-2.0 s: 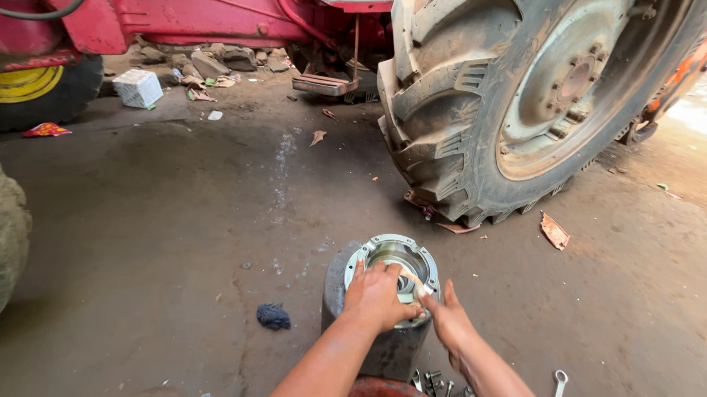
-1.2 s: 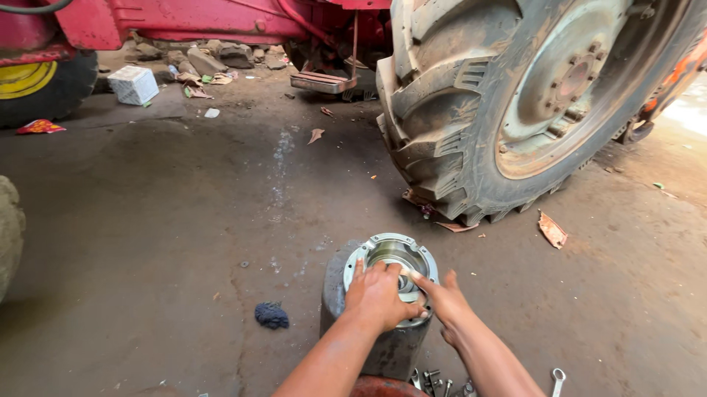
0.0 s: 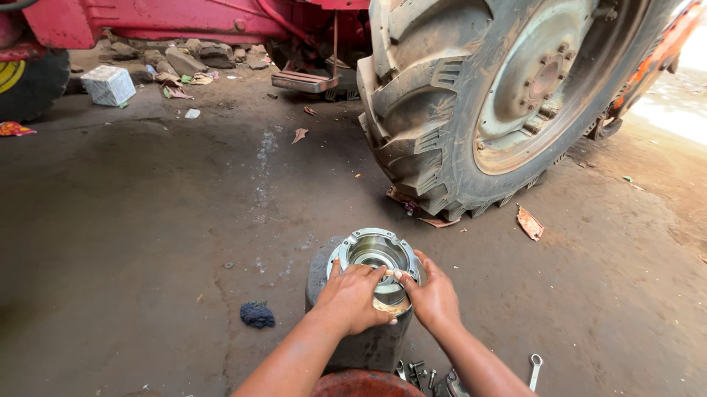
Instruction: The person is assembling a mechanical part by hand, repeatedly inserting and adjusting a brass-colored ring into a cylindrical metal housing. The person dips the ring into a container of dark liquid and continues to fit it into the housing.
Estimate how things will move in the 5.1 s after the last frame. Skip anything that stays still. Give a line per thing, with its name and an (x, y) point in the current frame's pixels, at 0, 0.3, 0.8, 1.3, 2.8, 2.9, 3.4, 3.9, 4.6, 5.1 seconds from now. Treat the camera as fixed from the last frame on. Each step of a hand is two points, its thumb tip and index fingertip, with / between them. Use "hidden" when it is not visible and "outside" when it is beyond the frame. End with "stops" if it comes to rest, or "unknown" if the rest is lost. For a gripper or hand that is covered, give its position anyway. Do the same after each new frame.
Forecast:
brass-colored metal ring: (389, 292) (390, 292) (383, 288) (380, 286) (381, 288) (380, 288) (384, 287) (380, 286) (375, 289) (381, 287)
right hand: (399, 277)/(417, 254) (401, 280)/(405, 269) (408, 325)/(403, 281) (407, 337)/(403, 284) (408, 338)/(403, 282) (407, 340)/(403, 284) (407, 345)/(398, 284) (408, 343)/(401, 283) (403, 345)/(400, 286) (404, 347)/(398, 286)

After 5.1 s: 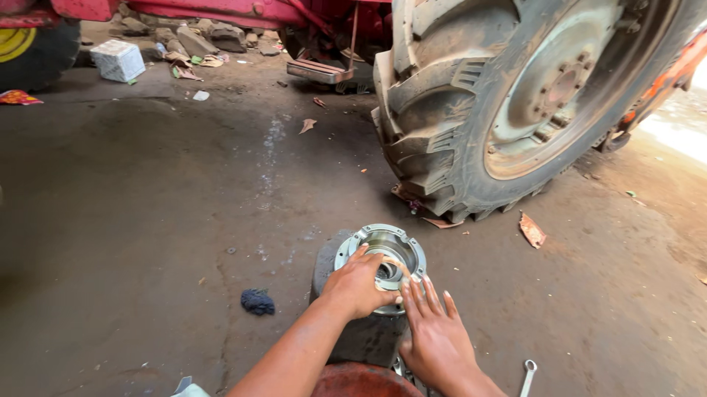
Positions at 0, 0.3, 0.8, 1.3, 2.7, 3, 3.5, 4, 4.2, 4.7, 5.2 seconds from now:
right hand: (409, 334)/(407, 275) (406, 327)/(410, 271) (401, 327)/(406, 272) (409, 329)/(411, 276) (406, 323)/(407, 272) (405, 323)/(409, 269) (411, 310)/(409, 264) (417, 295)/(411, 275) (422, 297)/(412, 275) (415, 315)/(408, 274) (421, 316)/(407, 273)

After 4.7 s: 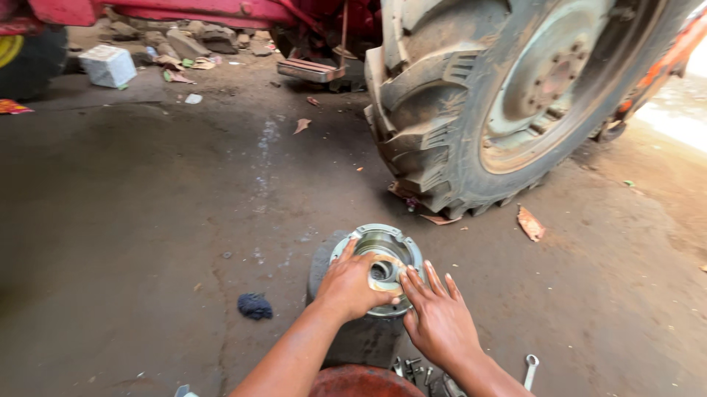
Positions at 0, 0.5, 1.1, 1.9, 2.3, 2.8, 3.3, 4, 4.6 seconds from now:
right hand: (412, 321)/(405, 279) (419, 322)/(404, 278) (427, 320)/(408, 271) (429, 325)/(409, 275) (419, 329)/(405, 281) (422, 321)/(404, 275) (418, 332)/(403, 279) (419, 308)/(408, 263) (410, 337)/(405, 284)

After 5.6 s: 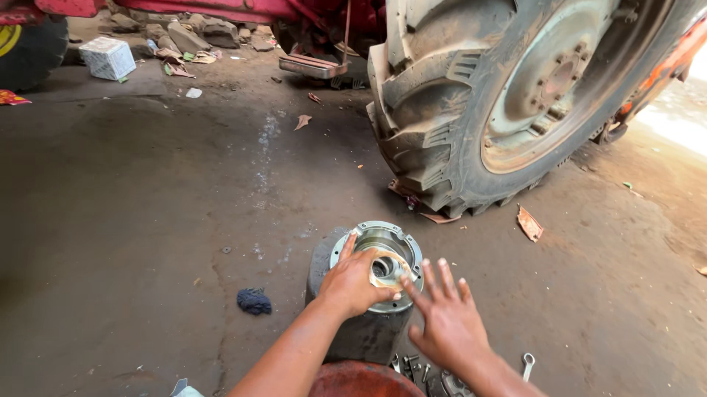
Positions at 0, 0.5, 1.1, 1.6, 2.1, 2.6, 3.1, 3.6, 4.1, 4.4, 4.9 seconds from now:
right hand: (408, 331)/(397, 274) (411, 330)/(406, 275) (412, 323)/(404, 268) (407, 323)/(398, 271) (402, 322)/(401, 271) (409, 314)/(411, 291) (414, 286)/(421, 278) (414, 299)/(402, 279) (423, 278)/(418, 272) (405, 282)/(413, 285) (401, 282)/(413, 288)

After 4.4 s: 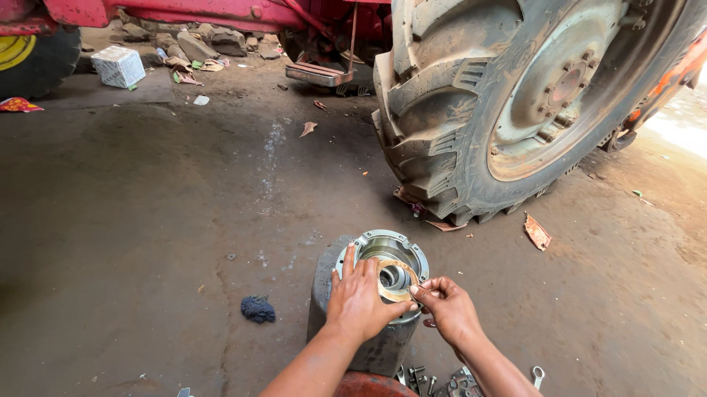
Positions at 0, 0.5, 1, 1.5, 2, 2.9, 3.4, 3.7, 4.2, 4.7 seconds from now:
left hand: (411, 306)/(373, 258) (403, 307)/(383, 260) (404, 305)/(381, 258) (405, 305)/(383, 258) stops
right hand: (413, 289)/(421, 293) (409, 289)/(421, 296) (414, 288)/(424, 296) (417, 290)/(423, 297) (422, 289)/(428, 296) (417, 283)/(436, 296) (418, 282)/(440, 296) (417, 287)/(436, 297) (417, 280)/(466, 266) (412, 283)/(457, 261)

